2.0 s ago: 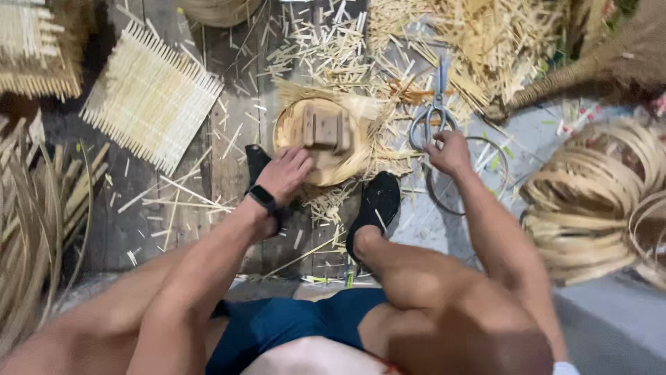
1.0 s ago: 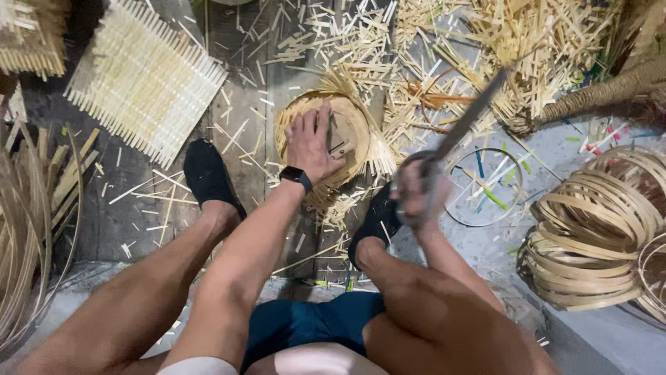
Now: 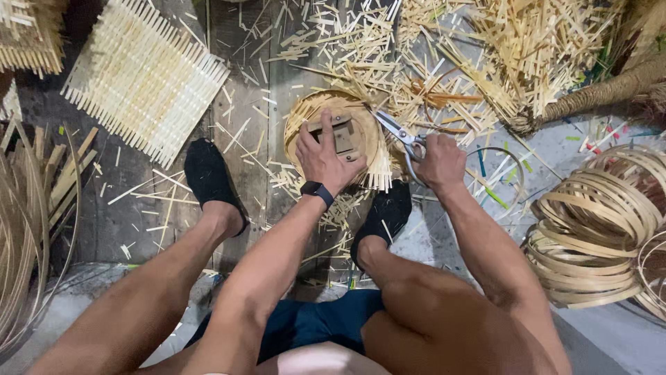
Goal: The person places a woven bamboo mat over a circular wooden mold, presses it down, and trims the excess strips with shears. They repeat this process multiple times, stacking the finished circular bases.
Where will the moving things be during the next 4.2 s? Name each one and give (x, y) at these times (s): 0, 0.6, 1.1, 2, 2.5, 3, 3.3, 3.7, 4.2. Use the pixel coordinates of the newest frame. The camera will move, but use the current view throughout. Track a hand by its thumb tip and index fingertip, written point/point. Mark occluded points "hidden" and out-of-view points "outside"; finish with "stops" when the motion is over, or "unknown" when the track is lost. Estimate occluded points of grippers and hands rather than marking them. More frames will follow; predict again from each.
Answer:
large metal shears: (408, 141) (394, 128) (396, 130) (390, 131) (395, 131) (391, 128) (391, 129) (386, 127) (394, 131)
left hand: (361, 161)/(329, 109) (350, 186)/(351, 119) (345, 185)/(351, 123) (346, 180)/(353, 141) (353, 167)/(340, 126) (346, 166)/(343, 117) (352, 163)/(346, 120) (362, 153)/(328, 118) (355, 176)/(345, 131)
right hand: (410, 153)/(427, 146) (407, 147)/(423, 134) (403, 144)/(421, 132) (404, 142)/(417, 130) (414, 144)/(421, 132) (407, 145)/(425, 132) (405, 144)/(415, 129) (404, 143)/(414, 128) (405, 142)/(420, 135)

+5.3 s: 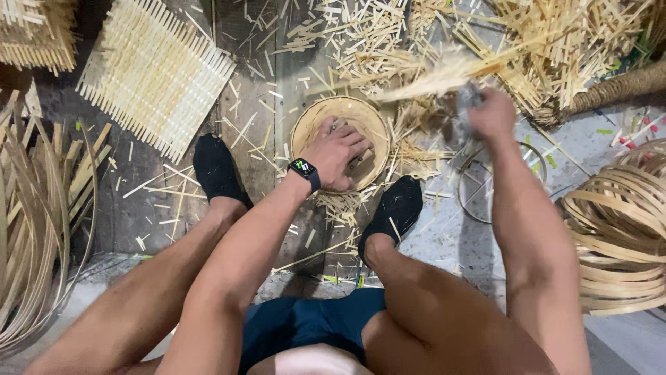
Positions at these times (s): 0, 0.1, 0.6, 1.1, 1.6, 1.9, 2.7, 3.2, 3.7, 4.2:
large metal shears: (465, 107) (512, 84) (479, 143) (485, 94) stops
round wooden mold with block handle: (339, 143) (340, 141) (342, 146) (354, 153) (354, 153) (354, 153) (347, 135) (343, 134) (383, 122) (419, 136)
round woven bamboo base: (339, 143) (340, 141) (342, 146) (354, 153) (354, 153) (354, 153) (347, 136) (343, 135) (378, 115) (341, 120)
left hand: (347, 185)/(368, 143) (349, 184)/(368, 142) (356, 172)/(368, 145) (341, 110)/(334, 102) (362, 112)/(356, 107) (309, 122)/(306, 133) (314, 159)/(323, 159) (318, 161)/(320, 160) (355, 129)/(353, 108) (292, 87)/(293, 120)
right hand: (457, 99)/(472, 106) (487, 100)/(498, 115) (463, 147)/(472, 143) (447, 134)/(469, 119) (389, 145)/(394, 149) (402, 106)/(399, 117) (391, 163)/(385, 164) (379, 160)/(382, 161) (368, 151)/(377, 137) (434, 154)/(421, 148)

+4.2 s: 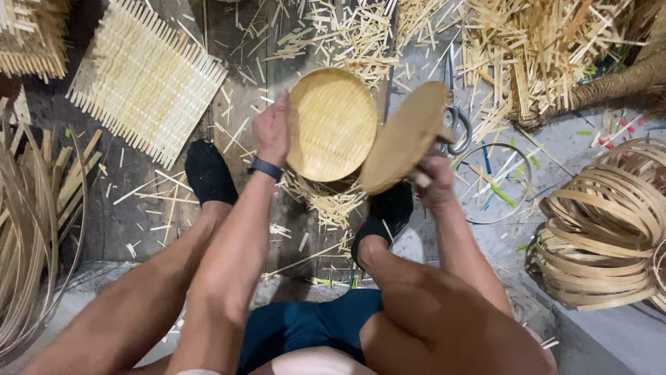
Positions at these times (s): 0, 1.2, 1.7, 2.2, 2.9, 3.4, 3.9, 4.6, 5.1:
round wooden mold with block handle: (406, 138) (439, 122) (440, 125) (342, 121) (336, 127) hidden hidden hidden hidden
round woven bamboo base: (330, 124) outside outside hidden hidden hidden hidden hidden hidden
square woven bamboo mat: (147, 82) (147, 82) (147, 82) (147, 82) (130, 74) (338, 130) (337, 127) (342, 114) (342, 114)
thin bamboo hoop: (489, 182) (489, 182) (489, 182) (489, 182) (489, 182) (489, 182) (489, 182) (525, 182) (417, 70)
left hand: (281, 93)/(283, 126) outside outside (299, 110)/(306, 107) (182, 118)/(174, 116) (337, 202)/(346, 181) (287, 133)/(281, 126) (264, 112)/(233, 89) (301, 78)/(326, 79)
right hand: (422, 155)/(409, 150) (431, 129)/(471, 122) (434, 128)/(470, 124) (392, 129)/(376, 131) (383, 162)/(379, 168) (409, 137)/(398, 132) (386, 142)/(390, 133) (482, 193)/(487, 191) (450, 184)/(463, 167)

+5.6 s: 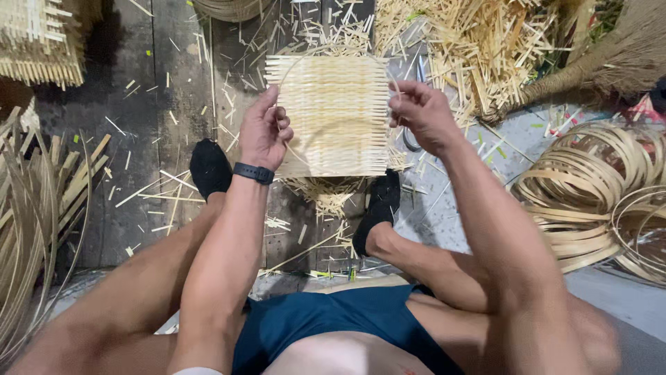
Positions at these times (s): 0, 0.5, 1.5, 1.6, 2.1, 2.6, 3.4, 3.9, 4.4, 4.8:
square woven bamboo mat: (331, 116) (331, 116) (331, 116) (331, 116) (335, 105) (344, 100) (338, 103) (334, 101) (337, 104) (338, 106)
left hand: (275, 94)/(277, 92) (285, 118)/(279, 111) (288, 123)/(283, 120) (286, 123)/(282, 119) (296, 95)/(288, 79) (331, 61)/(331, 58) (333, 48)/(331, 55) (331, 50)/(319, 68) (324, 50)/(311, 73) (335, 58)/(326, 70)
right hand: (398, 98)/(394, 89) (375, 107)/(378, 97) (376, 110)/(380, 103) (377, 111)/(380, 106) (332, 160)/(342, 103) (317, 160)/(313, 119) (352, 54)/(349, 52) (357, 52)/(358, 71) (364, 56)/(361, 79) (380, 65)/(375, 70)

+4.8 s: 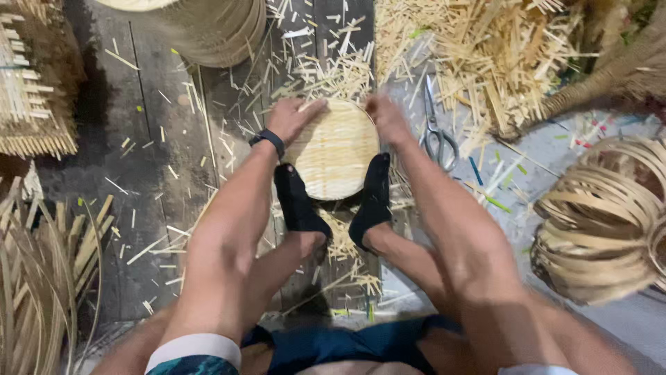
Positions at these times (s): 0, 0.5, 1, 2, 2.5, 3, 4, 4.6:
large metal shears: (433, 125) (433, 125) (419, 130) (391, 172) (390, 156) (388, 149) (374, 144) (383, 146)
round wooden mold with block handle: hidden (326, 156) (314, 156) (315, 164) (323, 162) (326, 165) (330, 172) (323, 172)
square woven bamboo mat: (331, 149) (329, 161) (316, 155) (315, 163) (322, 161) (324, 163) (327, 170) (322, 170)
left hand: (321, 104)/(315, 112) (305, 190)/(311, 180) (328, 158)/(283, 134) (339, 176)/(306, 136) (354, 173)/(328, 137) (351, 185)/(337, 144) (344, 198)/(331, 141) (346, 185)/(308, 139)
right hand: (371, 100)/(368, 103) (472, 155)/(479, 149) (419, 171)/(438, 154) (386, 187)/(402, 181) (405, 170)/(415, 164) (401, 163)/(413, 152) (392, 161)/(406, 148) (400, 161)/(413, 154)

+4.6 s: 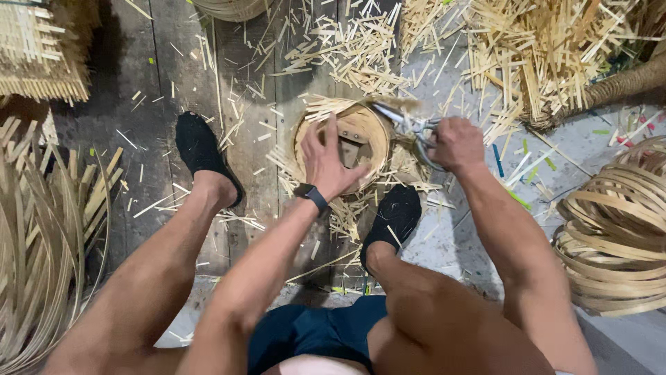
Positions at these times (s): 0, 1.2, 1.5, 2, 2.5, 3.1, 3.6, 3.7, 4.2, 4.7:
large metal shears: (409, 124) (400, 126) (407, 124) (408, 127) (396, 125) (451, 112) (455, 156) (478, 113) (439, 76) (449, 119)
round wooden mold with block handle: (342, 147) (340, 150) (337, 146) (338, 146) (333, 147) (338, 151) (341, 151) (343, 150) (360, 160) (360, 160)
square woven bamboo mat: (341, 146) (340, 149) (337, 146) (338, 146) (333, 147) (338, 151) (342, 151) (344, 150) (362, 160) (362, 160)
left hand: (365, 163)/(330, 109) (335, 175)/(369, 140) (356, 163)/(327, 115) (349, 174)/(336, 118) (352, 180)/(352, 123) (340, 187)/(367, 143) (364, 168)/(333, 120) (362, 170)/(334, 119) (342, 152)/(312, 116) (366, 115)/(358, 110)
right hand: (425, 142)/(441, 135) (410, 142)/(428, 127) (425, 136)/(435, 128) (420, 142)/(436, 129) (411, 146)/(430, 126) (453, 125)/(469, 120) (454, 163)/(464, 166) (459, 138)/(464, 145) (416, 95)/(440, 113) (396, 155)/(399, 150)

